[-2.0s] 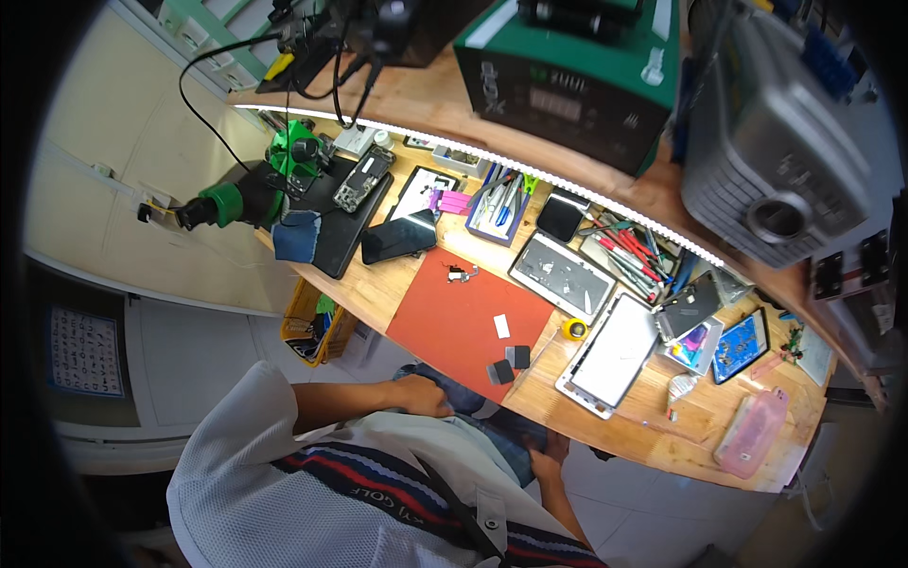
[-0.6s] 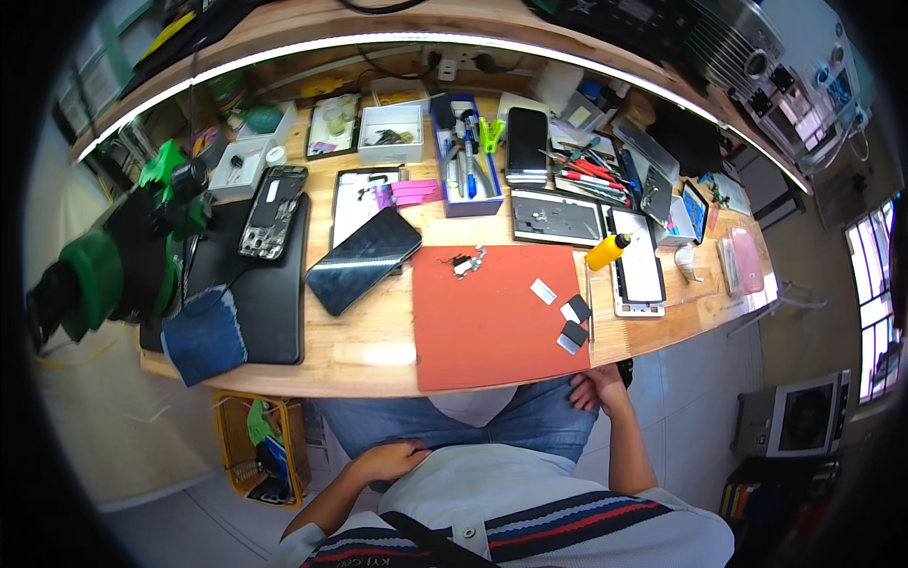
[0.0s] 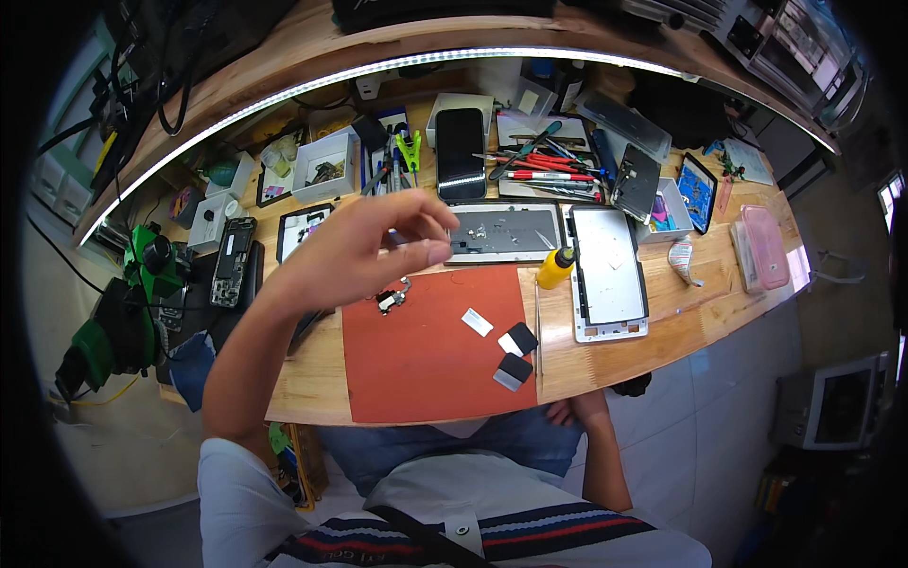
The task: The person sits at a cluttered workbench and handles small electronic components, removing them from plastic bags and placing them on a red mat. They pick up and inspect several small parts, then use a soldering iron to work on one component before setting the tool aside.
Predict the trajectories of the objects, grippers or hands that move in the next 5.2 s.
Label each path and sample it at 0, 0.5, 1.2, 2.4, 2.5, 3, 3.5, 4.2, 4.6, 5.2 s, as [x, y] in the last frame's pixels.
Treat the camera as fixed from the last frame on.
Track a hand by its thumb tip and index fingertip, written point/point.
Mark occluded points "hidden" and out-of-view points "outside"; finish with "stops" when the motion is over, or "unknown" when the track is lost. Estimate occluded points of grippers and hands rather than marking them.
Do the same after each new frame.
black smartphone: [460, 153] [452, 157] [459, 149] [656, 338] [682, 330] [711, 292] stops
clear plastic container: [756, 251] [756, 251] [756, 251] [756, 251] [756, 251] [756, 251] [758, 250] [818, 255] [831, 259] [850, 286]
pink plastic lid: [765, 246] [765, 246] [765, 246] [765, 246] [765, 246] [765, 246] [765, 244] [842, 210] [859, 207] [842, 232]
left hand: [445, 255]/[448, 227] [460, 144]/[466, 98] [459, 150]/[452, 126] [519, 403]/[532, 361] [505, 419]/[523, 380] [312, 371]/[315, 366] [334, 372]/[339, 370] stops
right hand: [562, 373]/[552, 388] [572, 382]/[563, 392] [570, 378]/[562, 381] [656, 373]/[624, 380] [687, 360]/[654, 369] [718, 306]/[719, 323] [746, 272]/[797, 258] [839, 306]/[815, 255] [852, 314]/[822, 245] [851, 327]/[826, 260]

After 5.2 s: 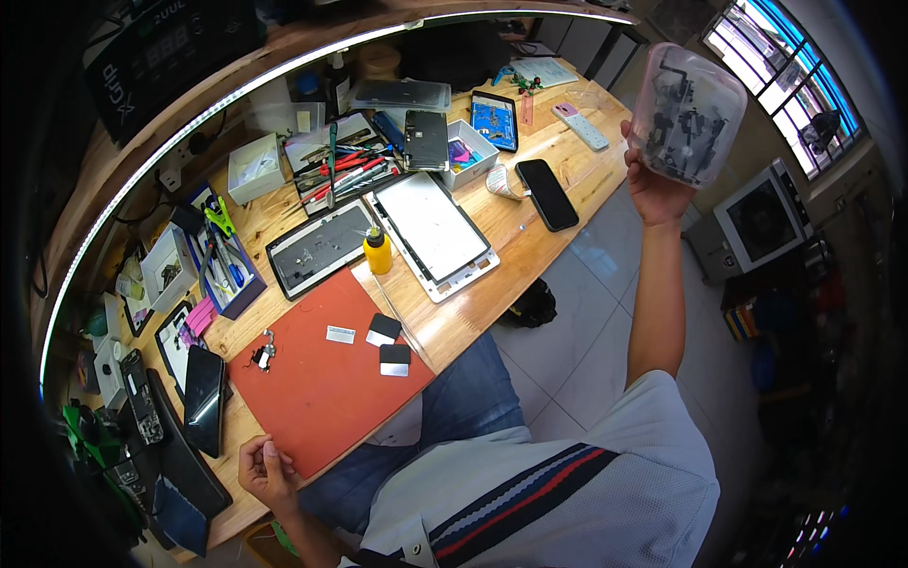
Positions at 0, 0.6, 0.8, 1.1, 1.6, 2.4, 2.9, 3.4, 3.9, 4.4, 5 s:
clear plastic container: [688, 118] [693, 180] [538, 372] [451, 479] [408, 464] [424, 447] stops
pink plastic lid: [653, 78] [704, 98] [556, 335] [456, 466] [452, 446] [577, 189] stops
small black phone speaker module: hidden hidden hidden hidden hidden hidden [445, 401] [452, 396] [443, 393] [444, 394] [431, 418]
clear zip bag with label: hidden hidden hidden hidden hidden [452, 420] [456, 437] [455, 436] [449, 433] [446, 437] [431, 438]
left hand: [264, 442]/[267, 438] [256, 436]/[261, 433] [267, 460]/[262, 445] [453, 531]/[375, 481] [428, 488]/[353, 444] [478, 459]/[438, 399] [461, 466]/[454, 431] [477, 467]/[455, 426] [478, 462]/[449, 421] [488, 469]/[445, 414] [429, 442]/[423, 410]
right hand: [709, 150]/[648, 110] [737, 228]/[678, 168] [633, 391]/[565, 308] [517, 480]/[465, 431] [523, 472]/[448, 413] [593, 201]/[595, 181] [483, 409]/[470, 400] [469, 399]/[471, 387] [461, 390]/[458, 387] [457, 397]/[454, 389] [453, 422]/[451, 415]

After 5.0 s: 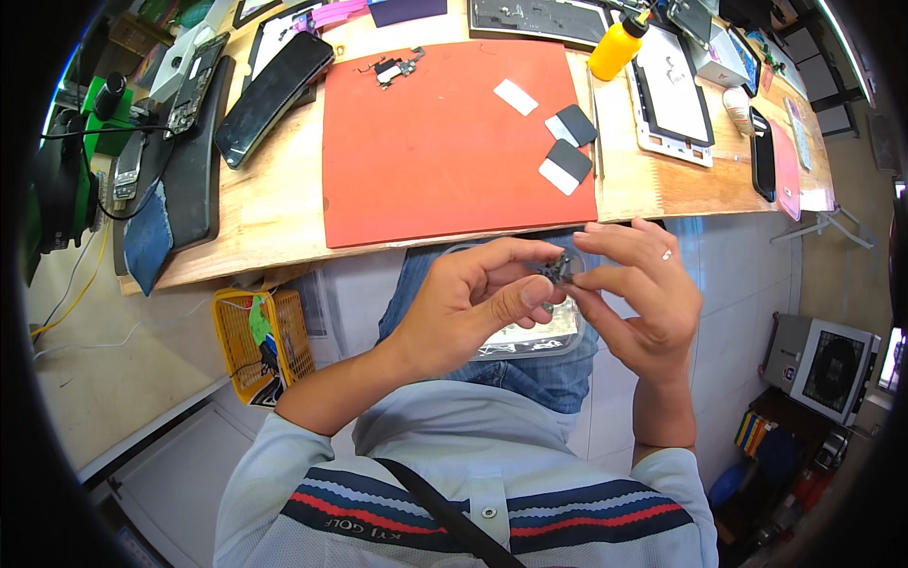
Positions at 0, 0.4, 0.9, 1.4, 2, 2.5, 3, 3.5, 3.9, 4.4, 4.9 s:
small black phone speaker module: [558, 270] [548, 258] [538, 229] [452, 163] stops
stack of white flex cable packets: [525, 338] [525, 338] [525, 338] [525, 338] [525, 338] [495, 324] [503, 320] [507, 319] [506, 323] [503, 291] [580, 280]
clear zip bag with label: [519, 298] [516, 286] [516, 286] [516, 286] [490, 287] [499, 285] [498, 278] [499, 275] [505, 271] [475, 261] [482, 276]
clump of black flex cable parts: hidden hidden [534, 277] [534, 277] [487, 285] hidden hidden hidden hidden hidden hidden
left hand: [545, 296]/[554, 253] [533, 269]/[543, 237] [517, 246]/[521, 212] [441, 173]/[438, 146] [394, 255]/[383, 232] [470, 363]/[473, 291] [453, 350]/[462, 296] [474, 306]/[463, 287] [476, 376]/[465, 315] [475, 305]/[478, 282] [481, 347]/[496, 317]
right hand: [577, 293]/[589, 282] [568, 277]/[583, 263] [569, 274]/[578, 263] [554, 324]/[561, 288] [509, 368]/[511, 272] [532, 322]/[526, 282] [534, 300]/[531, 272] [520, 369]/[519, 263] [529, 378]/[516, 285] [521, 327]/[515, 266] [595, 310]/[592, 279]

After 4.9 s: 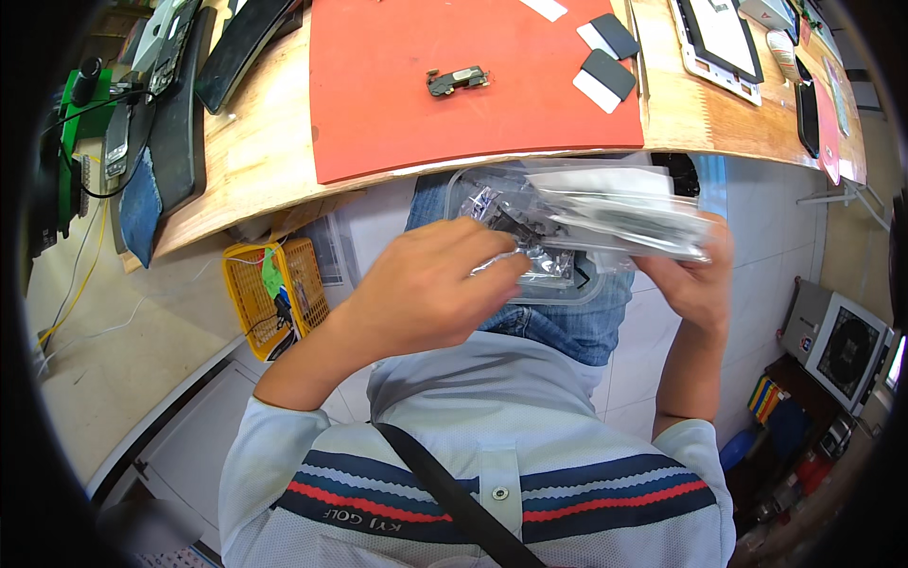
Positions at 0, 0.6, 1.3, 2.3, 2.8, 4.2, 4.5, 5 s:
stack of white flex cable packets: [621, 216] [739, 223] [733, 226] [671, 225] [761, 225] [799, 269] [795, 274] [802, 259]
clear zip bag with label: [504, 210] [518, 199] [520, 238] [570, 241] [680, 201] [773, 327] stops
small shiny parts bag: [542, 264] [542, 264] [542, 264] [559, 245] [567, 236] [555, 244] [556, 236] [554, 225]
clump of black flex cable parts: hidden hidden [559, 205] [606, 206] [727, 180] [788, 272] hidden hidden
left hand: [502, 293]/[520, 257] [504, 245]/[531, 218] [515, 257]/[523, 169] [577, 265]/[562, 172] [545, 238]/[569, 193] [520, 262]/[572, 229] [530, 233]/[570, 209] [511, 247]/[541, 216]
right hand: [633, 253]/[631, 216] [700, 248]/[717, 228] [697, 249]/[706, 236] [629, 240]/[641, 207] [725, 221]/[736, 195] [786, 261]/[785, 236] [784, 277]/[779, 241] [784, 268]/[779, 225]

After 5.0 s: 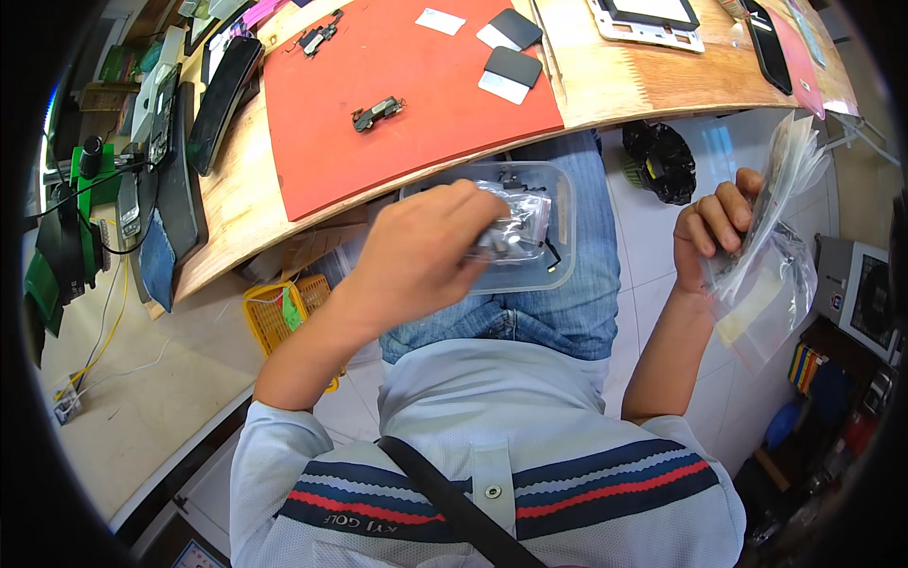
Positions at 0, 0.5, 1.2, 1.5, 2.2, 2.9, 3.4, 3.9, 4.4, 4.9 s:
clear plastic container: [494, 229] [494, 229] [494, 229] [494, 229] [508, 221] [516, 218] [680, 208] [817, 73] [809, 36] [809, 36]
stack of white flex cable packets: [770, 199] [772, 220] [771, 223] [766, 218] [517, 205] [402, 288] [696, 259] [818, 72] [809, 36] [809, 36]
clear zip bag with label: [762, 284] [752, 295] [753, 298] [747, 298] [441, 252] [304, 231] [236, 272] [193, 3] outside outside
small shiny parts bag: [511, 224] [510, 232] [512, 246] [535, 247] hidden hidden hidden hidden hidden hidden
clump of black flex cable parts: hidden hidden hidden hidden [436, 219] [335, 253] [254, 296] [209, 67] outside outside
left hand: [474, 252]/[491, 218] [483, 247]/[490, 217] [479, 264]/[499, 232] [518, 281]/[534, 205] [450, 259]/[443, 217] [333, 244]/[325, 237] [217, 294]/[217, 270] [202, 58]/[179, 10] outside outside
right hand: [770, 220]/[752, 173] [759, 245]/[746, 189] [751, 254]/[738, 201] [747, 244]/[732, 210] [539, 243]/[540, 207] [575, 185]/[587, 164] [753, 196]/[740, 197] [842, 103]/[849, 109] outside outside

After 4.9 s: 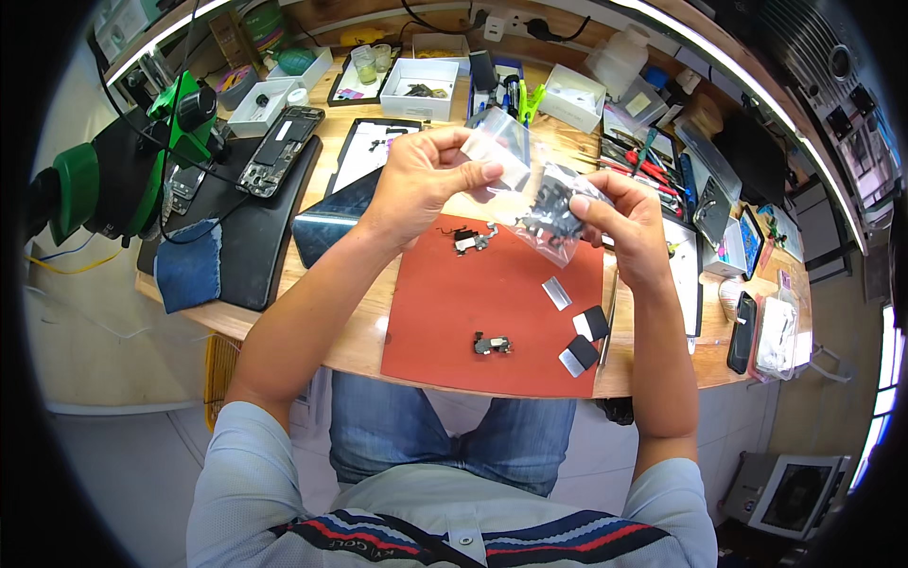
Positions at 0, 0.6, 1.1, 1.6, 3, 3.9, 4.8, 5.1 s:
clear zip bag with label: [532, 187] [540, 179] [542, 292] [547, 292] [612, 185] [408, 248] [393, 252] [380, 250]
clump of black flex cable parts: [555, 210] [568, 200] [575, 277] [536, 304] [503, 337] [519, 329] stops
left hand: [499, 167]/[499, 146] [495, 162]/[498, 164] [495, 148]/[525, 207] [545, 267]/[559, 280] [520, 258]/[554, 147] [393, 179]/[463, 223] [438, 193]/[460, 200] [406, 166]/[442, 181]
right hand: [572, 202]/[568, 194] [600, 170]/[587, 181] [574, 231]/[567, 229] [589, 268]/[592, 253] [695, 167]/[675, 164] [546, 317]/[549, 303] [542, 350]/[536, 327] [541, 353]/[524, 335]

